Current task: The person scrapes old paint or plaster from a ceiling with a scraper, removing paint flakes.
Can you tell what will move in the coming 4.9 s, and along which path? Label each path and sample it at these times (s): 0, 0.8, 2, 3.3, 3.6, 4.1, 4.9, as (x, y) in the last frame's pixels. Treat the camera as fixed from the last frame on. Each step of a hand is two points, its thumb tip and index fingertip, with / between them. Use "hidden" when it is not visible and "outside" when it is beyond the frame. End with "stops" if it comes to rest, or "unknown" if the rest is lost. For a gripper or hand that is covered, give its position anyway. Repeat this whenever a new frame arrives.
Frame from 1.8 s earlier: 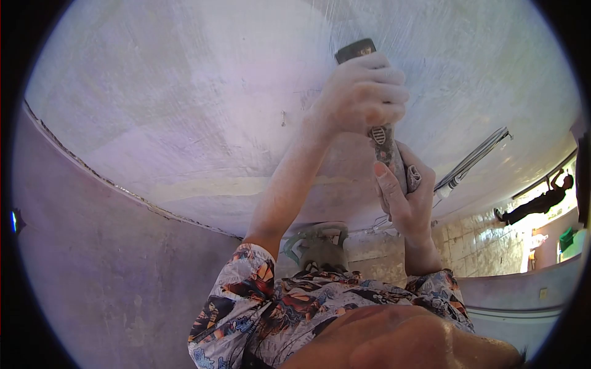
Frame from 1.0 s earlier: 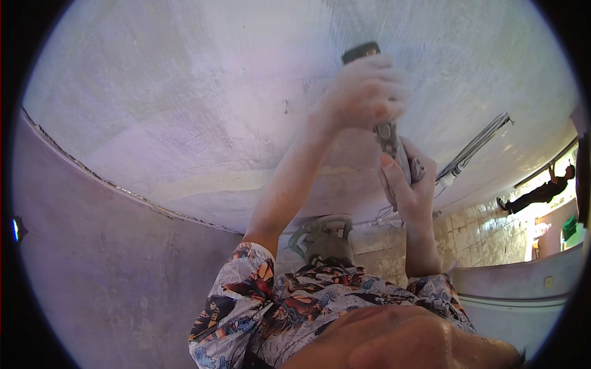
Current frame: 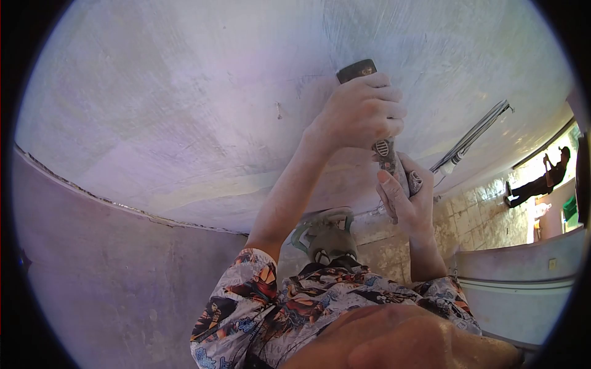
metal paint scraper: (379, 137) (370, 143) (364, 141) (367, 125) (370, 122) (374, 114) (367, 121)
folded sandpaper: (414, 181) (406, 187) (402, 183) (412, 175) (416, 175) (418, 167) (406, 174)
left hand: (388, 133)/(381, 125) (377, 141)/(372, 130) (374, 134)/(368, 127) (377, 123)/(369, 109) (382, 119)/(375, 110) (385, 113)/(375, 98) (380, 118)/(374, 105)
right hand: (381, 171)/(381, 174) (373, 177)/(371, 177) (368, 174)/(362, 168) (371, 164)/(364, 157) (377, 168)/(366, 154) (377, 156)/(368, 145) (370, 161)/(363, 152)

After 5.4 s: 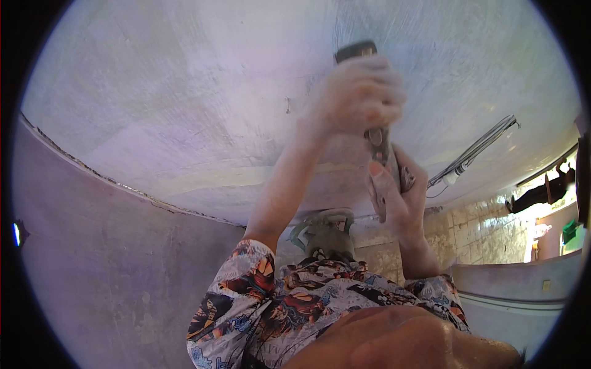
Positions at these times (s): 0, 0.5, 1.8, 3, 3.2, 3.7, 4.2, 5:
metal paint scraper: (374, 127) (378, 124) (378, 131) (376, 135) (378, 133) (369, 162) (414, 167) (393, 170)
folded sandpaper: (406, 178) (413, 175) (409, 181) (401, 182) (403, 179) (389, 191) (419, 197) (411, 195)
left hand: (382, 128)/(377, 114) (387, 124)/(381, 114) (391, 127)/(385, 117) (391, 124)/(381, 117) (392, 124)/(384, 117) (377, 154)/(377, 150) (396, 94)/(389, 52) (408, 195)/(405, 174)
right hand: (371, 164)/(367, 159) (379, 162)/(372, 162) (375, 166)/(374, 166) (370, 167)/(369, 167) (372, 166)/(372, 167) (367, 185)/(368, 187) (405, 190)/(404, 193) (394, 201)/(390, 187)

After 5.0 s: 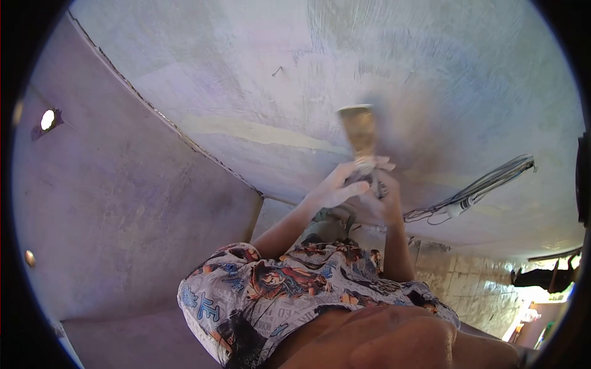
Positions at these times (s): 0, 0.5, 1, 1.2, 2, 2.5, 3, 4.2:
metal paint scraper: (366, 155) (285, 168) (276, 177) (273, 186) (269, 189) (279, 181) (350, 152) (352, 111)
folded sandpaper: (381, 189) (334, 183) (318, 162) (294, 173) (280, 181) (276, 166) (257, 143) (371, 119)
left hand: (367, 180)/(377, 163) (297, 171)/(305, 181) (286, 179)/(293, 185) (281, 186)/(289, 191) (281, 192)/(287, 189) (280, 181)/(280, 169) (265, 154)/(270, 146) (375, 114)/(368, 101)
right hand: (361, 188)/(363, 174) (320, 193)/(320, 184) (322, 158)/(314, 157) (302, 174)/(301, 167) (286, 209)/(287, 178) (296, 207)/(296, 176) (345, 185)/(345, 167) (344, 133)/(341, 135)

